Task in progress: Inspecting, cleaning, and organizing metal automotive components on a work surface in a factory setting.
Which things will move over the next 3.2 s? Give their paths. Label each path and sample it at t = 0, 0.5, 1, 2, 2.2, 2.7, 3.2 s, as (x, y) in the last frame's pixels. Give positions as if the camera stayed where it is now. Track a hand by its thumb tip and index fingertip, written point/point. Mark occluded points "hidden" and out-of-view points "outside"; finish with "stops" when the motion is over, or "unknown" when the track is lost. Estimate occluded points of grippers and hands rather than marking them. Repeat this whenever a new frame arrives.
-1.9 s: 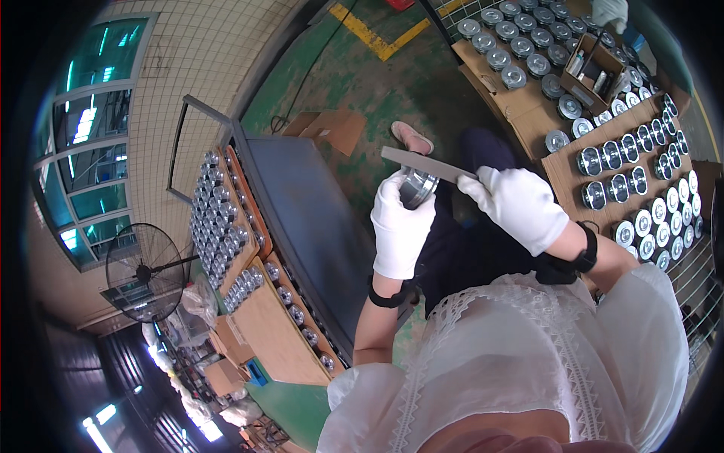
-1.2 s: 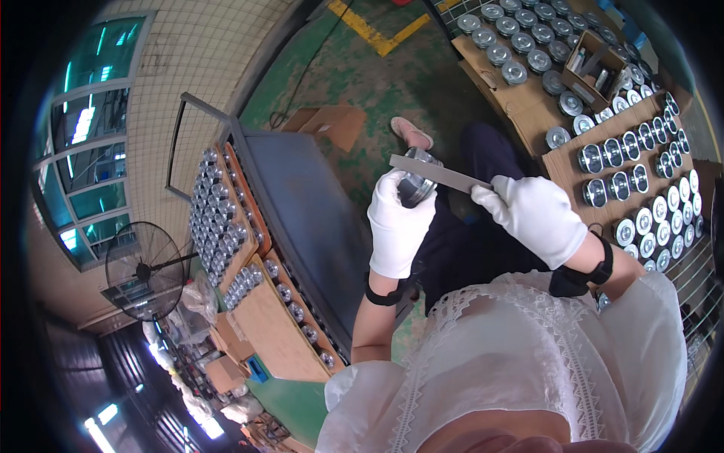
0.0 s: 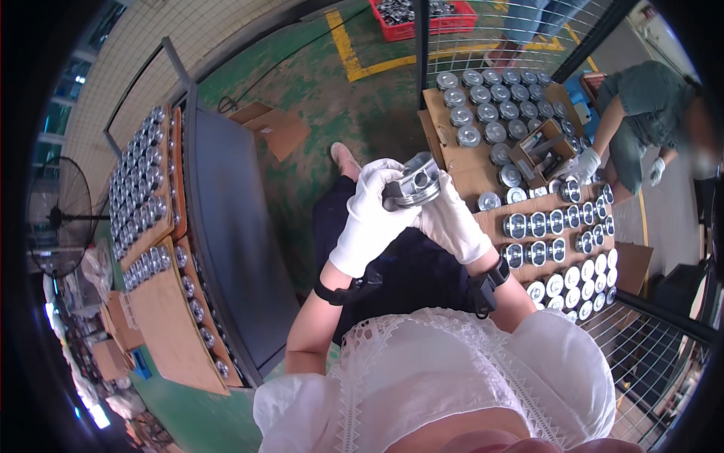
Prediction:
silver piston: (413, 182) (423, 181) (434, 178) (445, 197) (460, 205) (449, 205) (445, 238)
left hand: (414, 207)/(399, 173) (409, 207)/(385, 167) (392, 207)/(391, 184) (448, 212)/(424, 179) (454, 219)/(443, 186) (446, 218)/(431, 185) (445, 250)/(454, 217)
right hand: (449, 171)/(405, 167) (421, 194)/(437, 164) (412, 197)/(453, 166) (463, 172)/(430, 169) (467, 177)/(440, 166) (471, 174)/(439, 166) (451, 238)/(445, 219)

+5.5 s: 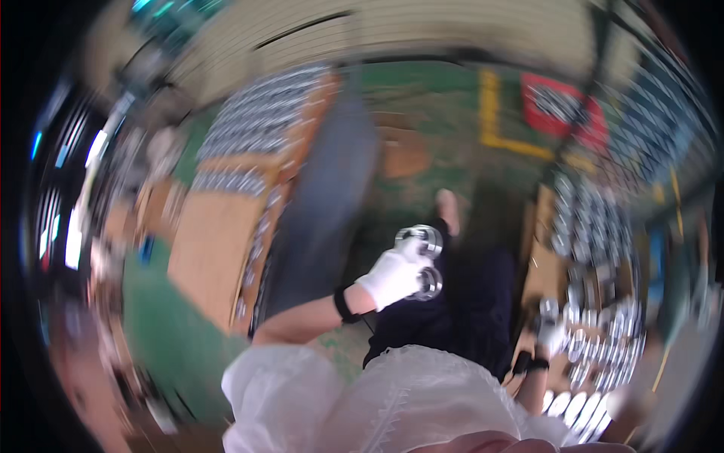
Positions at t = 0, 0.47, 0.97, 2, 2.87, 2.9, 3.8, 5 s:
silver piston: (424, 283) (405, 262) (317, 241) (202, 194) (215, 193) (215, 192) (205, 187) (212, 191)
silver piston: (419, 241) (382, 230) (280, 220) (184, 192) (199, 186) (199, 186) (194, 183) (200, 188)
pair of silver pistons: (549, 317) (558, 336) (510, 207) (239, 186) (251, 179) (251, 179) (246, 171) (229, 176)
left hand: (421, 278)/(428, 265) (398, 258)/(398, 246) (302, 240)/(305, 227) (195, 193)/(195, 191) (209, 190)/(212, 187) (209, 190)/(212, 186) (226, 192)/(229, 189) (213, 190)/(213, 192)
right hand: (553, 314)/(549, 307) (550, 313)/(550, 318) (513, 215)/(507, 205) (259, 196)/(253, 197) (271, 196)/(269, 192) (271, 196)/(269, 192) (277, 193)/(272, 189) (262, 203)/(258, 201)

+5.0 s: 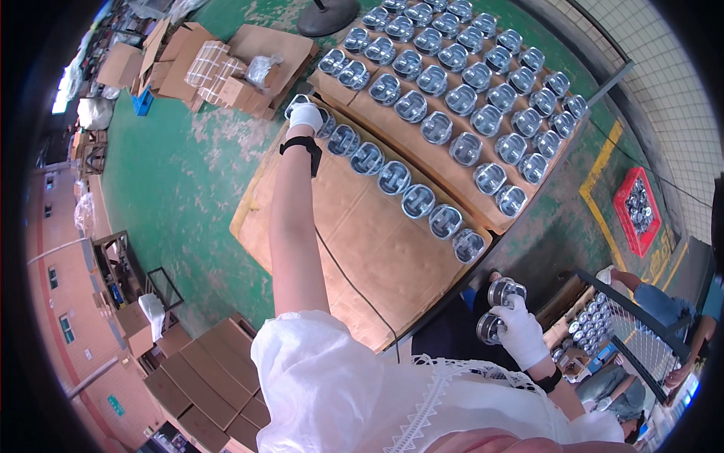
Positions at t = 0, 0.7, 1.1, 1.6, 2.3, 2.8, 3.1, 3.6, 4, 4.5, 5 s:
pair of silver pistons: (499, 311) (433, 283) (429, 255) stops
pair of silver pistons: hidden hidden hidden hidden (537, 374) (537, 374) (532, 366) (571, 370) (604, 387) (411, 368) (339, 363)
pair of silver pistons: hidden hidden hidden hidden (528, 388) (524, 384) (523, 380) (533, 378) (529, 377) (518, 312) (380, 203)
left hand: (317, 113)/(313, 111) (337, 200)/(326, 184) (375, 320)/(368, 306) (490, 332)/(498, 325) (563, 365)/(564, 361) (535, 373)/(532, 374) (528, 368)/(531, 365) (565, 372)/(566, 370) (598, 395)/(604, 389) (421, 374)/(417, 364) (345, 366)/(336, 357)
right hand: (502, 326)/(494, 314) (434, 292)/(435, 291) (427, 258)/(425, 250) (504, 304)/(504, 297) (510, 388)/(511, 387) (520, 386)/(525, 384) (522, 379)/(523, 378) (533, 373)/(533, 372) (526, 370)/(530, 367) (518, 312)/(513, 305) (378, 205)/(378, 204)

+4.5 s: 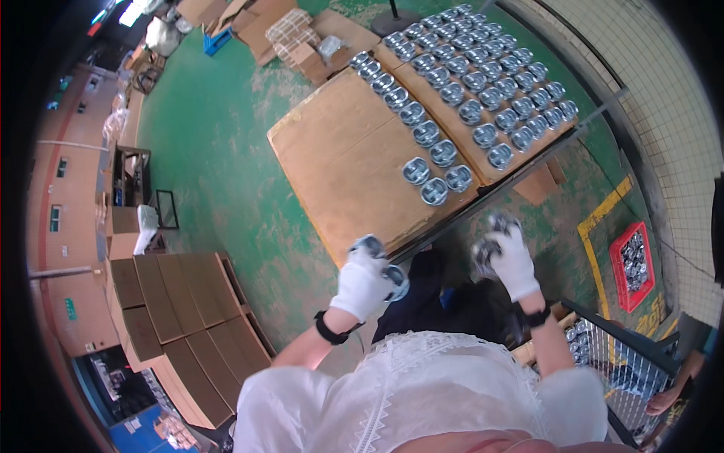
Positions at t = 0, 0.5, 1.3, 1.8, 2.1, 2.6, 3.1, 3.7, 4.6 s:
pair of silver pistons: (379, 268) (310, 249) (366, 108) (362, 109) hidden hidden hidden hidden hidden
pair of silver pistons: (494, 241) (396, 141) stops
pair of silver pistons: (522, 414) (522, 414) (522, 414) (522, 414) (522, 414) (522, 414) (522, 414) (520, 406) (548, 343)
pair of silver pistons: hidden hidden hidden hidden hidden (498, 419) (494, 403) (489, 419) (509, 384)
left hand: (387, 277)/(386, 266) (317, 254)/(312, 244) (371, 114)/(367, 108) (377, 117)/(379, 108) (419, 118)/(414, 112) (535, 375)/(539, 370) (523, 405)/(523, 407) (514, 403)/(517, 400) (534, 343)/(536, 335)
right hand: (495, 248)/(490, 238) (394, 144)/(394, 145) (421, 176)/(413, 165) (502, 325)/(504, 319) (477, 385)/(478, 383) (481, 409)/(484, 410) (493, 396)/(494, 395) (485, 412)/(487, 412) (510, 378)/(514, 375)

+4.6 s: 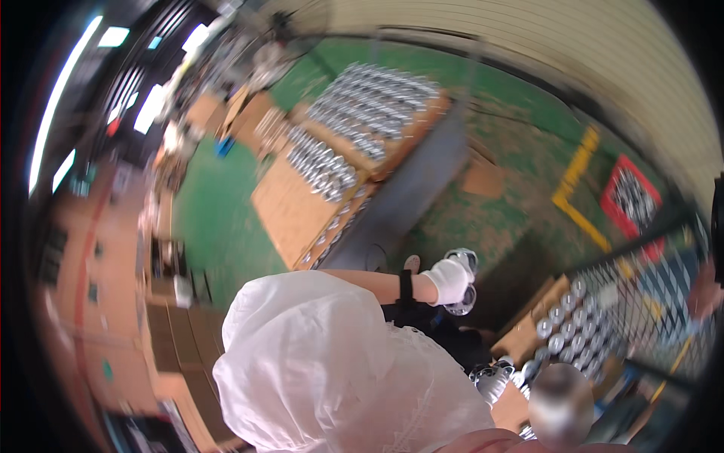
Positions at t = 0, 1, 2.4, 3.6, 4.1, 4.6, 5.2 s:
pair of silver pistons: (460, 281) (278, 159) (293, 148) stops
pair of silver pistons: (491, 375) (358, 210) (315, 213) hidden hidden hidden hidden
pair of silver pistons: (532, 437) (532, 437) (532, 437) (532, 437) (531, 437) (519, 424) (462, 411)
left hand: (456, 292)/(457, 284) (282, 160)/(282, 160) (277, 210)/(277, 204) (407, 259)/(417, 258) (495, 326)/(501, 325) (504, 360)/(509, 360) (532, 409)/(535, 411)
right hand: (494, 368)/(498, 365) (366, 223)/(364, 214) (321, 227)/(324, 225) (466, 395)/(465, 395) (520, 433)/(530, 430) (520, 419)/(518, 420) (456, 402)/(460, 404)

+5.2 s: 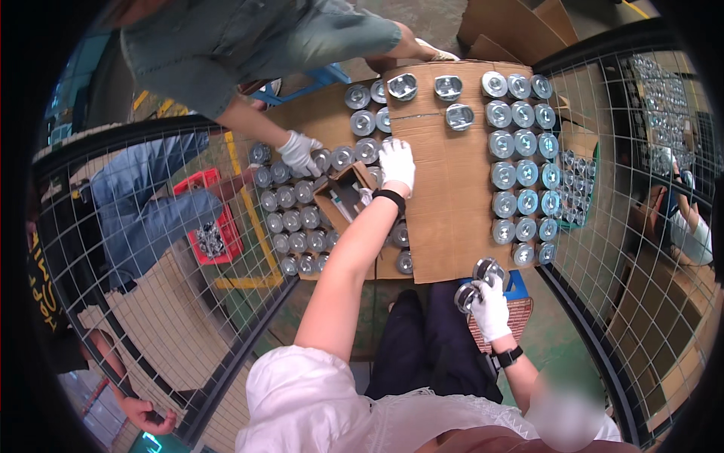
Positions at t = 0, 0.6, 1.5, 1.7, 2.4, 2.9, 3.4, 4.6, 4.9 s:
pair of silver pistons: (478, 285) (493, 317) (372, 372) (380, 422) (438, 445) (439, 437) outside hidden hidden
pair of silver pistons: (395, 149) (403, 104) (396, 418) (439, 441) (482, 451) (448, 444) (441, 434) hidden hidden
left hand: (405, 157)/(403, 145) (410, 104)/(404, 91) (395, 426)/(395, 422) (438, 448)/(438, 445) outside (447, 448)/(447, 447) (439, 439)/(439, 437) (387, 417)/(382, 411) (374, 408)/(371, 402)
right hand: (476, 294)/(475, 284) (487, 327)/(490, 314) (383, 344)/(377, 342) (385, 401)/(382, 400) (441, 438)/(439, 436) (441, 430)/(440, 428) outside (496, 207)/(490, 186) (460, 106)/(446, 97)

